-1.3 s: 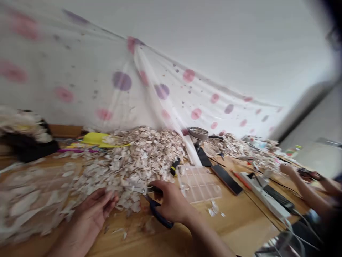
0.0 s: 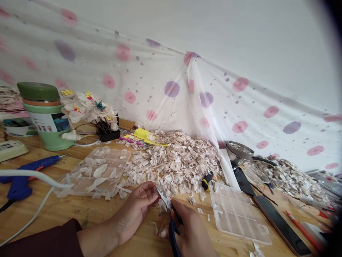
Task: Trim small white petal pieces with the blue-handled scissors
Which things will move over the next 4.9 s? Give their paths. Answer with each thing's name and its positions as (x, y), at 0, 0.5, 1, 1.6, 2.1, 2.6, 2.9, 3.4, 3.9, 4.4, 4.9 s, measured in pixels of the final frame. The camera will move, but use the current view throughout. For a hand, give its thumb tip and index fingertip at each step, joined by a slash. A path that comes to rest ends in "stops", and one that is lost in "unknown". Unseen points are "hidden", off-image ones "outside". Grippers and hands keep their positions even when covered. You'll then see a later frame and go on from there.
small white petal piece: (159, 189) (160, 190) (159, 189) (158, 188) (158, 185) (156, 184) (156, 183) (155, 183) (155, 187) stops
left hand: (161, 192)/(158, 188) (162, 195)/(158, 190) (162, 194)/(158, 190) (161, 192)/(158, 189) (159, 188)/(157, 183) (158, 183)/(156, 178) (157, 182)/(154, 172) (156, 184)/(153, 170) (159, 187)/(157, 172) stops
right hand: (167, 227)/(167, 222) (162, 227)/(165, 222) (161, 227)/(162, 222) (164, 229)/(165, 224) (166, 226)/(169, 224) (170, 231)/(170, 226) (170, 228)/(173, 226) (167, 233)/(171, 228) (167, 238)/(168, 230) (166, 237)/(166, 233) (163, 235)/(165, 233)

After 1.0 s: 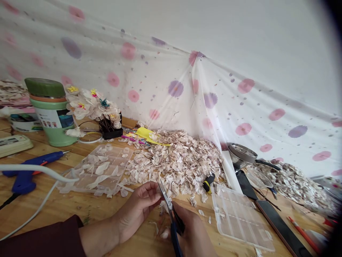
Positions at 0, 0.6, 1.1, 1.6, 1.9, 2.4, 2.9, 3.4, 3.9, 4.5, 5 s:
small white petal piece: (161, 189) (160, 188) (160, 185) (158, 184) (158, 183) (157, 183) (157, 187) (157, 187) (158, 186) (157, 187) (159, 189)
left hand: (164, 195)/(160, 190) (164, 193)/(160, 189) (161, 188)/(159, 183) (160, 183)/(158, 177) (159, 182)/(156, 172) (158, 184)/(155, 169) (161, 187)/(159, 172) (160, 187)/(159, 172) (160, 186)/(158, 171) (159, 190)/(157, 172) (162, 192)/(161, 174)
right hand: (162, 228)/(164, 223) (165, 230)/(166, 225) (167, 227)/(170, 225) (171, 232)/(171, 227) (171, 229)/(174, 227) (169, 234)/(172, 229) (168, 239)/(169, 232) (167, 238)/(167, 234) (164, 236)/(166, 234) (168, 232)/(172, 231) (167, 238)/(172, 232)

